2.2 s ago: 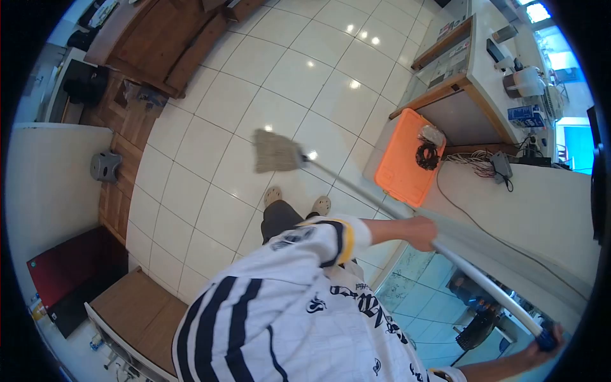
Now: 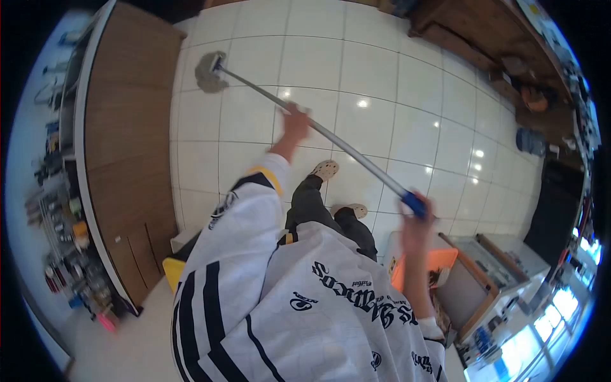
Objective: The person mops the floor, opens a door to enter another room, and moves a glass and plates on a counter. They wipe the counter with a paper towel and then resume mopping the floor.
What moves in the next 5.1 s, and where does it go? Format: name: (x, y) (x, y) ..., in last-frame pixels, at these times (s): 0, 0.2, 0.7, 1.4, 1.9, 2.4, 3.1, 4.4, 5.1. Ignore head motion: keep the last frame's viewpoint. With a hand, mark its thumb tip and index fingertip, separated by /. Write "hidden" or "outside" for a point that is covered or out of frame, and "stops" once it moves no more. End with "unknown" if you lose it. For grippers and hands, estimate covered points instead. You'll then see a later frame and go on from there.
string mop with silver pole and blue grip: (307, 121) (259, 136) (415, 258) (331, 232) (292, 279) (436, 340) (398, 338) (367, 330) (361, 358)
white-framed glass door: (434, 373) (434, 373) (434, 373) (434, 373) (434, 373) (434, 373) (434, 373) outside outside
left hand: (306, 122)/(305, 113) (251, 134)/(251, 113) (443, 299)/(440, 293) (361, 242)/(358, 238) (298, 256)/(291, 255) (433, 306)/(432, 302) (397, 338)/(398, 332) (359, 327)/(361, 325) (344, 353)/(347, 352)
right hand: (423, 204)/(421, 196) (364, 184)/(357, 183) (510, 363)/(510, 361) (493, 319)/(490, 314) (399, 351)/(393, 348) outside outside outside outside

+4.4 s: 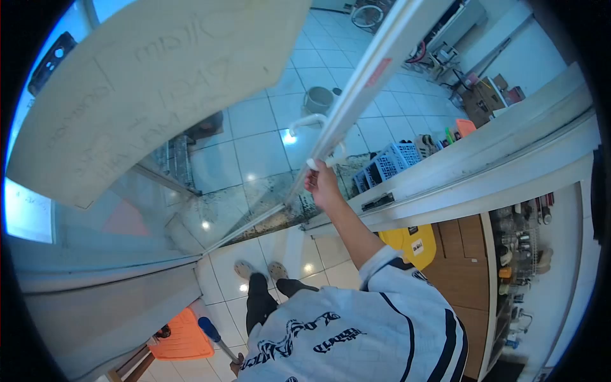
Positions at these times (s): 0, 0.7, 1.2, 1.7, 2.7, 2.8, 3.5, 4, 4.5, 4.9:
string mop with silver pole and blue grip: (224, 348) (184, 297) (203, 199) (210, 206) (221, 191) (214, 174) (253, 365) (179, 279) (218, 334) outside
white-framed glass door: (220, 129) (187, 123) (133, 127) stops
left hand: (238, 348)/(242, 358) (207, 278)/(209, 291) (219, 216)/(216, 231) (225, 196)/(223, 201) (240, 169)/(238, 176) (230, 154)/(229, 160) (256, 342)/(259, 344) (174, 239)/(175, 242) (212, 324)/(213, 322) (320, 365)/(321, 369)
right hand: (317, 160)/(311, 166) (265, 96)/(264, 102) (217, 69)/(211, 78) (189, 29)/(194, 34) outside outside (169, 308)/(176, 308) unknown

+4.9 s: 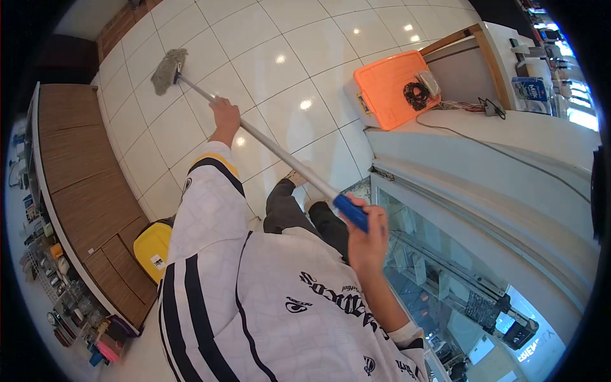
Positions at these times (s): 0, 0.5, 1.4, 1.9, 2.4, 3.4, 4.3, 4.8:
string mop with silver pole and blue grip: (243, 124) (438, 239) (153, 169) (366, 206) (197, 179) (378, 196) (397, 255) (431, 284)
left hand: (238, 118)/(234, 109) (443, 255)/(442, 248) (188, 155)/(185, 144) (402, 236)/(401, 230) (222, 176)/(221, 171) (393, 218)/(393, 214) (408, 257)/(409, 254) (438, 285)/(438, 280)

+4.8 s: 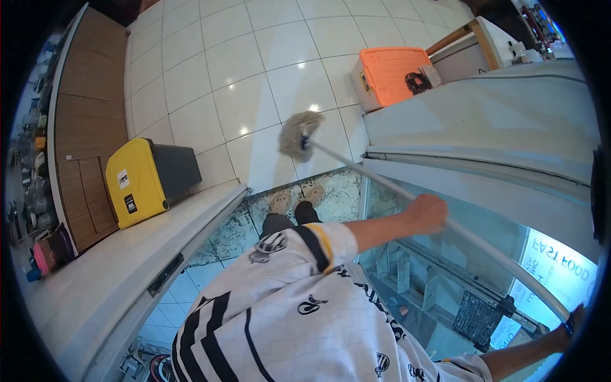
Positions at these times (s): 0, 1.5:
string mop with silver pole and blue grip: (430, 212) (368, 317)
left hand: (438, 223)/(438, 218) (385, 305)/(377, 306)

